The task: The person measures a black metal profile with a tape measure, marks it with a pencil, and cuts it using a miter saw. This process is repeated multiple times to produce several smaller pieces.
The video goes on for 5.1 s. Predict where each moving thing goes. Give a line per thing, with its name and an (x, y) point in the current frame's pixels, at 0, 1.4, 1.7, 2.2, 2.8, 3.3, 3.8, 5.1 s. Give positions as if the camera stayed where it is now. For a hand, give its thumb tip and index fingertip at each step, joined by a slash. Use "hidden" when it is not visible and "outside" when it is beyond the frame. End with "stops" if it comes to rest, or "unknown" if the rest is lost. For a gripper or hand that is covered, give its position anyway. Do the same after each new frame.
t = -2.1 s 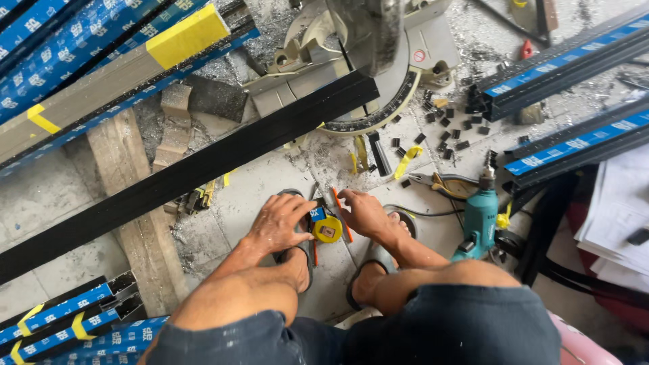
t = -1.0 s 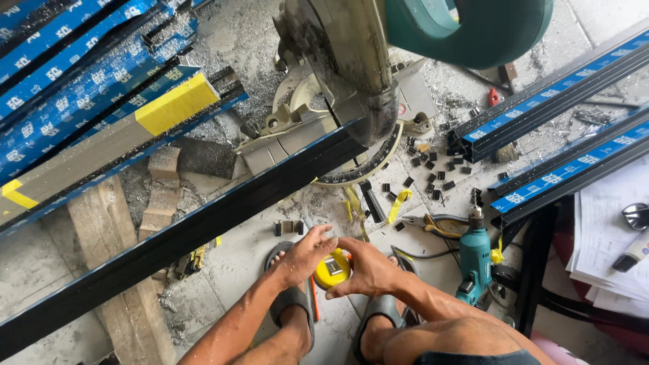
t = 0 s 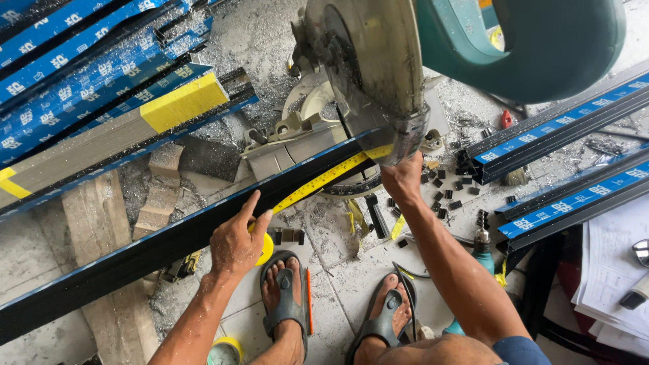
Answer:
long black metal profile: (188, 235) (188, 235) (188, 235) (188, 235) (188, 235) (188, 235) (188, 235) (151, 231)
yellow tape measure: (258, 248) (259, 241) (259, 240) (258, 241) (258, 240) (259, 247) (320, 279) (324, 289)
orange pencil: hidden (412, 163) (415, 152) (414, 152) (416, 149) (424, 198) (371, 331) (371, 331)
miter saw with teal handle: (375, 86) (375, 86) (375, 86) (375, 86) (375, 86) (375, 86) (375, 86) (376, 69)
left hand: (266, 211)/(255, 193) (264, 204)/(261, 192) (264, 203)/(260, 192) (263, 203)/(259, 192) (264, 203)/(260, 192) (270, 211)/(260, 191) (332, 250)/(320, 237) (279, 188)/(249, 151)
right hand: (379, 151)/(381, 145) (363, 165)/(355, 159) (359, 156)/(353, 152) (359, 157)/(355, 155) (358, 158)/(358, 160) (385, 177)/(380, 173) (386, 265)/(357, 261) (506, 42)/outside

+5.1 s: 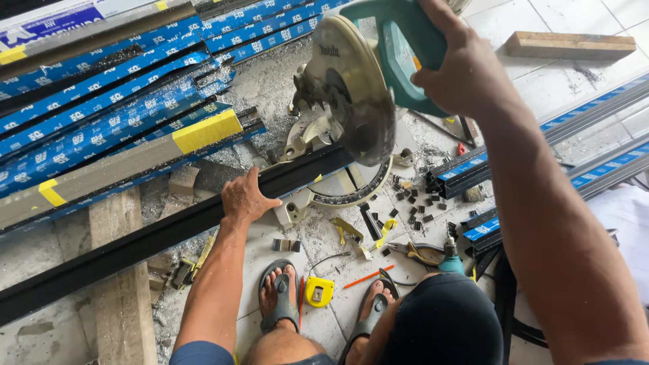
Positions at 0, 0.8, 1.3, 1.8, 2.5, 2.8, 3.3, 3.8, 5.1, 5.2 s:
miter saw with teal handle: (355, 96) (352, 119) stops
right hand: (422, 75)/outside (422, 141)/(433, 78) (422, 145)/(434, 82) (422, 144)/(436, 81) (422, 159)/(435, 103) (420, 160)/(435, 105) (420, 162)/(434, 106) (424, 137)/(434, 70) (425, 144)/(437, 80) (425, 148)/(437, 87)

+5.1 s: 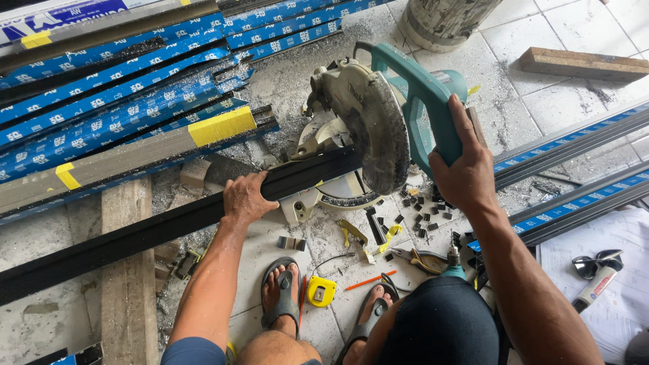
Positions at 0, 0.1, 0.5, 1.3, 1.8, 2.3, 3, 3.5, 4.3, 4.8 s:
long black metal profile: (180, 222) (180, 221) (178, 223) (174, 224) (188, 227) (226, 229) (196, 258) (233, 265) (221, 278) (220, 278)
miter saw with teal handle: (367, 126) (366, 126) (366, 130) (366, 131) (374, 107) stops
yellow-handled pliers: (420, 260) (420, 260) (420, 260) (420, 260) (420, 260) (420, 260) (425, 256) (414, 266) (412, 267) (406, 269)
left hand: (281, 202)/(265, 175) (282, 201)/(265, 175) (280, 202)/(264, 176) (280, 203)/(264, 176) (279, 214)/(267, 181) (276, 230)/(263, 198) (284, 243)/(262, 221) (299, 264)/(272, 240) (300, 275)/(281, 250) (293, 271)/(273, 251)
right hand: (439, 154)/(456, 92) (438, 157)/(456, 99) (436, 165)/(453, 110) (431, 169)/(451, 115) (433, 80)/(436, 42) unknown

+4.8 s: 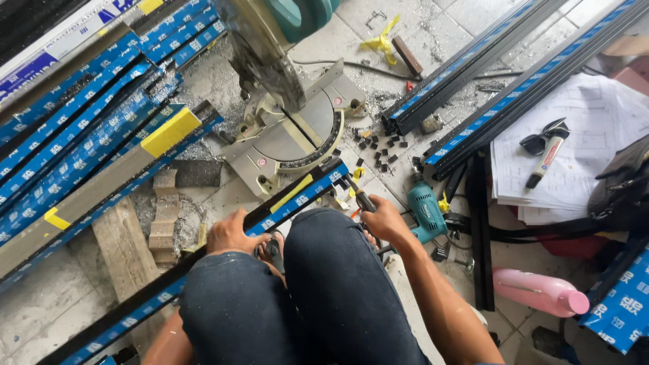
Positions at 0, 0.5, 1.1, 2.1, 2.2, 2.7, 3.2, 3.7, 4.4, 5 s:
long black metal profile: (203, 258) (200, 254) (189, 258) (188, 265) (179, 272) (166, 274) (192, 246) (188, 239) (172, 230) (171, 219)
yellow-handled pliers: (362, 199) (366, 200) (384, 197) (355, 196) (355, 198) (354, 190) (349, 183) (385, 186) (357, 174) (357, 174)
short black profile offcut: (269, 214) (269, 214) (269, 214) (269, 214) (269, 214) (269, 214) (269, 214) (269, 214) (283, 193) (297, 170)
left hand: (267, 234)/(245, 222) (266, 238)/(246, 224) (261, 228)/(241, 219) (270, 228)/(247, 212) (265, 233)/(245, 216) (268, 226)/(246, 214) (268, 220)/(245, 209) (228, 205)/(223, 222) (273, 193)/(258, 166) (279, 184)/(262, 148)
right hand: (358, 220)/(358, 209) (365, 220)/(364, 208) (378, 219)/(375, 210) (353, 216)/(352, 208) (351, 218)/(354, 209) (355, 209)/(354, 201) (356, 210)/(355, 202) (387, 203)/(389, 199) (290, 216)/(270, 221) (301, 188)/(291, 161)

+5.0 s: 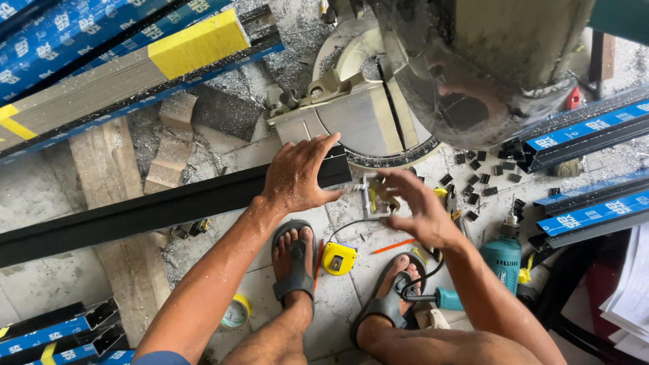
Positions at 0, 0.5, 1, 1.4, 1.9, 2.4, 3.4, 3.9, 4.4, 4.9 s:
long black metal profile: (177, 207) (176, 202) (170, 204) (173, 202) (197, 199) (196, 198) (195, 206) (185, 208) (188, 208) (193, 206)
yellow tape measure: (339, 260) (339, 260) (339, 260) (339, 260) (339, 260) (339, 260) (350, 252) (367, 247) (367, 257) (367, 257)
orange pencil: (318, 266) (318, 266) (318, 266) (318, 266) (318, 266) (318, 266) (318, 266) (327, 282) (352, 246) (406, 251)
short black profile offcut: (378, 195) (336, 161) (333, 160) (333, 162) (335, 161) (336, 160) (334, 165) (336, 164) (338, 166) (340, 167)
left hand: (340, 191)/(337, 133) (349, 193)/(328, 120) (345, 185)/(324, 118) (344, 185)/(328, 122) (342, 186)/(333, 127) (342, 185)/(336, 132) (342, 189)/(335, 140) stops
right hand: (375, 225)/(373, 173) (358, 180)/(345, 131) (346, 181)/(334, 132) (349, 184)/(344, 120) (363, 215)/(377, 166) (368, 210)/(377, 166) (339, 272)/(332, 268) (343, 263)/(336, 263) (372, 248)/(370, 249) (377, 237)/(374, 236)

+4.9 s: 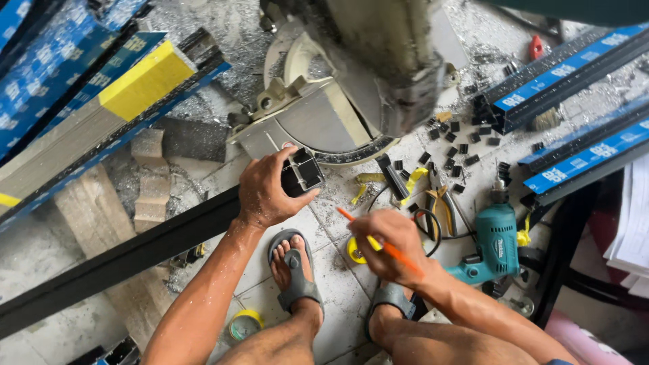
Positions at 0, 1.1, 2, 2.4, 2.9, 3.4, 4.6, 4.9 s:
long black metal profile: (162, 241) (139, 248) (137, 258) (143, 266) (153, 247) (166, 207) (147, 216) (146, 218)
orange pencil: (380, 241) (304, 227) (314, 210) (372, 234) (377, 267) stops
miter saw with teal handle: (365, 66) (365, 66) (365, 66) (365, 66) (365, 66) (361, 11) (355, 63) (355, 64)
short black profile offcut: (302, 171) (289, 172) (288, 188) (320, 214) (363, 250) stops
left hand: (318, 190)/(297, 146) (310, 191)/(293, 145) (316, 195)/(297, 156) (303, 211)/(290, 176) (239, 219)/(213, 190) (264, 170)/(228, 135) (261, 170)/(225, 123) (260, 172)/(224, 121)
right hand: (352, 233)/(348, 232) (296, 211)/(294, 213) (311, 204)/(299, 193) (369, 218)/(362, 219) (416, 225)/(408, 203) outside (482, 125)/(557, 11) (480, 128)/(555, 13)

